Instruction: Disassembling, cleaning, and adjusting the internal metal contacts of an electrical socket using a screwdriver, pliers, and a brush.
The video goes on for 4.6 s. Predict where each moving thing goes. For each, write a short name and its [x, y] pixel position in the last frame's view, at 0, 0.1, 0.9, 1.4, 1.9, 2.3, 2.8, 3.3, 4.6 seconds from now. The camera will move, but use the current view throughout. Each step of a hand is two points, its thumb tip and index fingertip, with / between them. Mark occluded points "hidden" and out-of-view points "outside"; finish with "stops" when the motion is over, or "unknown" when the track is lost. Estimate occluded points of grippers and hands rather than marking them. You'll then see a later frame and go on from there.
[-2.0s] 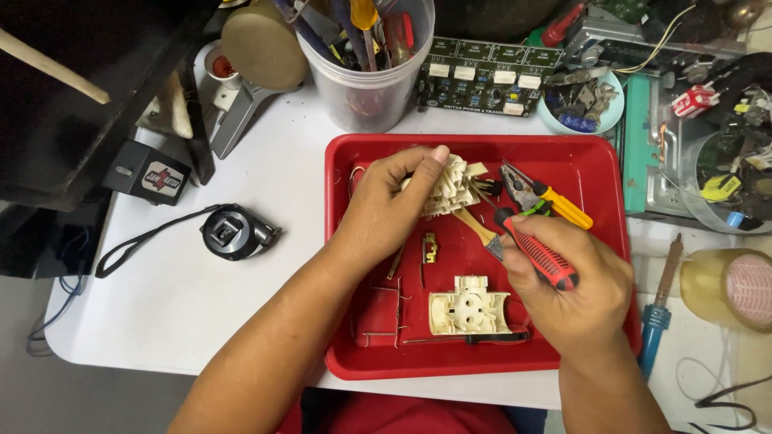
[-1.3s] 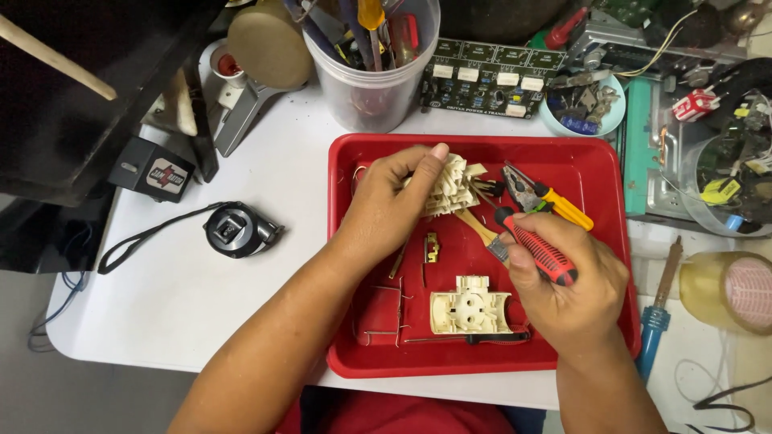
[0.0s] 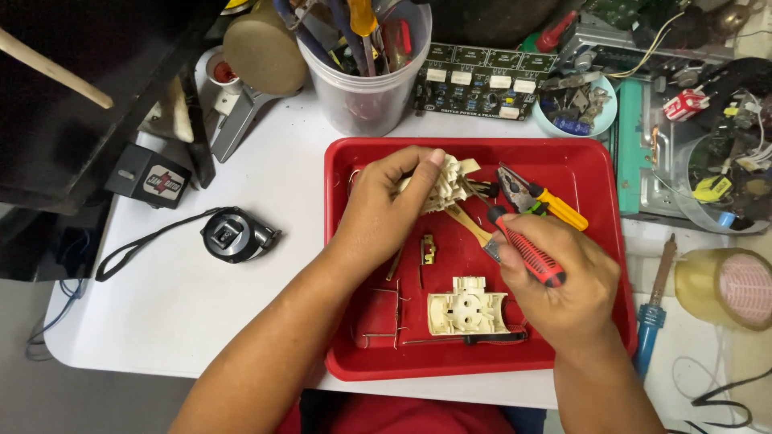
flat screwdriver with thick red handle: [509, 230] [503, 230] [521, 264] [534, 248] [537, 227] [525, 241] [503, 236] [498, 234] [496, 234]
left hand: [439, 156]/[454, 178] [441, 159]/[454, 177] [436, 152]/[401, 194] [424, 150]/[437, 175] [421, 138]/[436, 162] [421, 144]/[436, 161] [427, 149]/[442, 161] [428, 152]/[435, 176] [422, 154]/[432, 179]
right hand: [500, 247]/[510, 222] [493, 249]/[504, 224] [516, 287]/[529, 263] [534, 268]/[540, 246] [514, 242]/[537, 225] [520, 244]/[524, 235] [490, 239]/[499, 227] [485, 237]/[489, 222] [481, 236]/[482, 223]

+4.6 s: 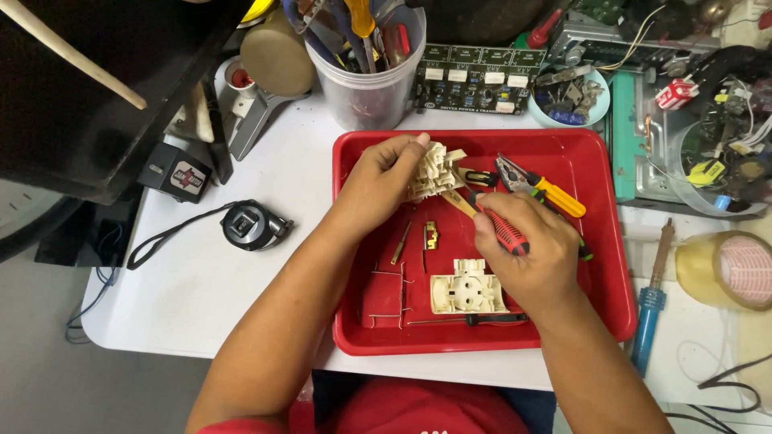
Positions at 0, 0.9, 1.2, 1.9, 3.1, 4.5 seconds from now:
cream plastic socket body with ribbed compartments: [433, 172] [442, 180] [441, 179] [429, 164] [418, 147] [424, 153]
flat screwdriver with thick red handle: [489, 212] [499, 218] [501, 219] [491, 196] [587, 172] [503, 156]
left hand: [420, 144]/[431, 169] [442, 156]/[451, 169] [439, 153]/[450, 169] [422, 143]/[433, 156] [399, 122]/[408, 149] [397, 114]/[431, 127]
right hand: [475, 214]/[476, 202] [491, 211]/[484, 208] [487, 215]/[482, 209] [485, 207]/[489, 191] [591, 188]/[615, 179] [510, 327]/[507, 308]

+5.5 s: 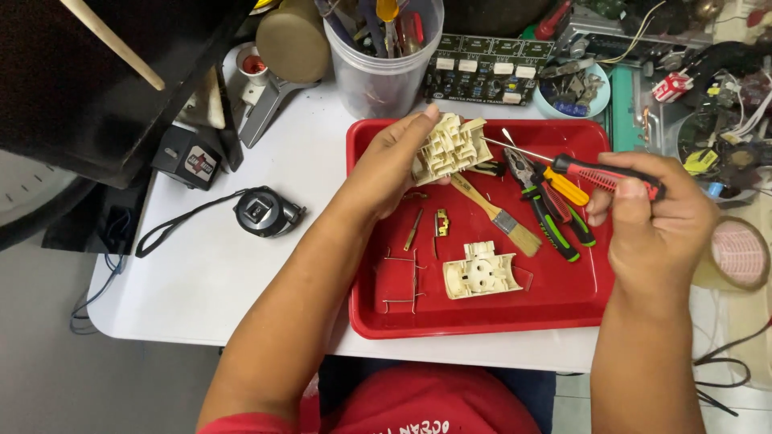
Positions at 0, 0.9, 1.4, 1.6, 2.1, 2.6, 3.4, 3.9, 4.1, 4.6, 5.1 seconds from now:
slim black and red screwdriver: [572, 166] [517, 169] [503, 168] [501, 172] [517, 177] [542, 170] [516, 183] [513, 183] [511, 184] [512, 178] [510, 172]
left hand: [437, 110]/[455, 131] [442, 115]/[454, 142] [455, 128]/[462, 131] [456, 128]/[464, 132] [464, 132]/[470, 136] [447, 119]/[454, 123] [445, 124]/[452, 125] [455, 130]/[460, 133] stops
right hand: [625, 173]/[607, 161] [527, 202]/[540, 172] [495, 192]/[501, 168] [495, 197]/[498, 175] [497, 199]/[511, 177] [526, 200]/[536, 181] [490, 204]/[498, 188] [484, 199]/[489, 181] [483, 195]/[481, 177] [492, 191]/[490, 175] [491, 187]/[496, 174]

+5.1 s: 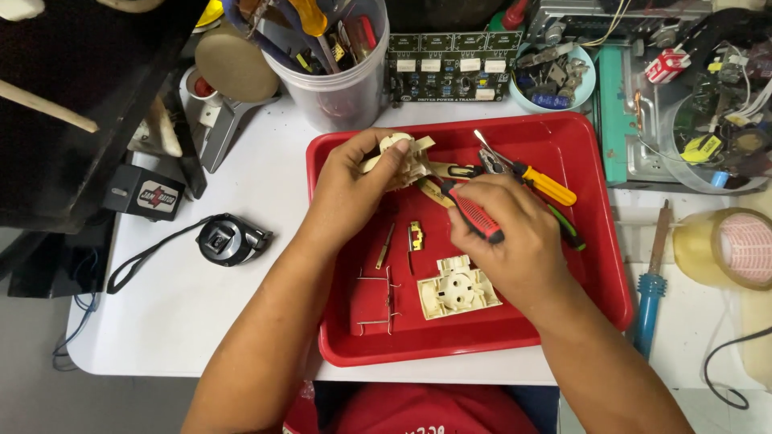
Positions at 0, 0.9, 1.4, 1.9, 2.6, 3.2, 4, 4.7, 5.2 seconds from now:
cream plastic socket body with ribbed compartments: [403, 160] [391, 149] [399, 155] [384, 142] [385, 142] [384, 143] [379, 139] [392, 150] [385, 145]
slim black and red screwdriver: [457, 198] [482, 191] [475, 191] [458, 173] [458, 174] [453, 177] [459, 182] [473, 182] [455, 181]
left hand: [407, 143]/[413, 142] [394, 131]/[400, 128] [396, 135]/[403, 134] [401, 137]/[402, 128] [395, 132]/[399, 125] [397, 131]/[402, 127] [388, 125]/[395, 120] [383, 125]/[395, 126] [389, 130]/[397, 126]
right hand: [452, 206]/[455, 193] [482, 206]/[493, 194] [478, 207]/[493, 193] [467, 194]/[476, 173] [463, 193]/[467, 175] [465, 201]/[469, 178] [469, 202]/[471, 185] [494, 202]/[500, 185] [462, 202]/[476, 182]

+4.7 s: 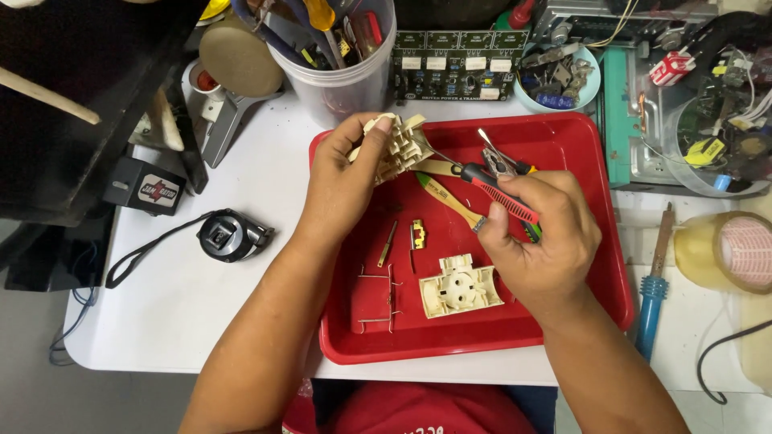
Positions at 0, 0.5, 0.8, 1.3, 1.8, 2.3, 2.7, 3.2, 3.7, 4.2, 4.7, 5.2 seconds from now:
cream plastic socket body with ribbed compartments: [397, 147] [390, 141] [387, 136] [389, 137] [385, 136] [387, 139] [383, 133] [393, 146] [396, 147] [394, 144] [388, 139] [394, 144]
slim black and red screwdriver: [479, 180] [460, 178] [457, 176] [459, 176] [452, 172] [457, 176] [467, 180] [477, 180] [477, 178] [464, 179] [457, 176] [459, 193]
left hand: [389, 121]/[400, 123] [395, 126]/[403, 122] [392, 125]/[398, 119] [392, 126]/[398, 122] [388, 125]/[396, 120] [392, 125]/[400, 120] [377, 118]/[388, 114] [373, 121]/[389, 122] [382, 122]/[397, 123] [396, 130]/[404, 127] [390, 126]/[398, 123] [399, 134]/[403, 128]
right hand: [499, 200]/[506, 183] [467, 200]/[482, 180] [465, 200]/[465, 176] [474, 197]/[481, 195] [464, 202]/[477, 176] [466, 203]/[481, 179] [489, 205]/[486, 188] [496, 203]/[507, 183] [494, 203]/[506, 182] [474, 203]/[487, 183] [466, 199]/[471, 181] [465, 211]/[482, 177]

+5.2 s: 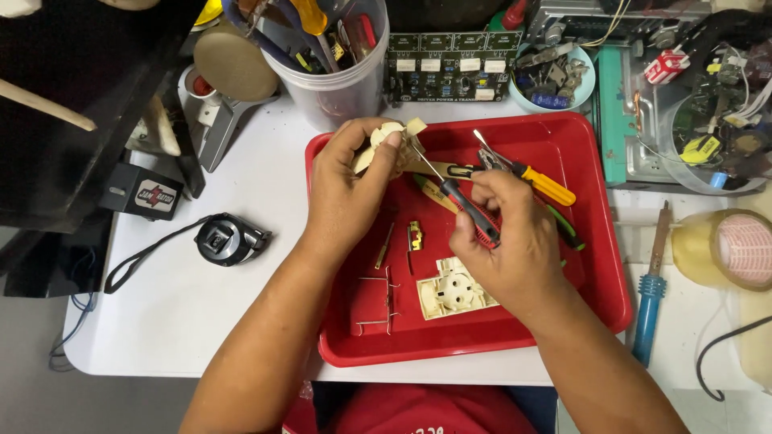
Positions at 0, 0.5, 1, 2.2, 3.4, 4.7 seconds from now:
slim black and red screwdriver: [456, 195] [454, 193] [452, 188] [450, 190] [449, 189] [475, 187]
right hand: [462, 213]/[478, 179] [456, 207]/[454, 188] [454, 207]/[457, 188] [444, 215]/[459, 173] [452, 208]/[461, 189] [466, 210]/[468, 195]

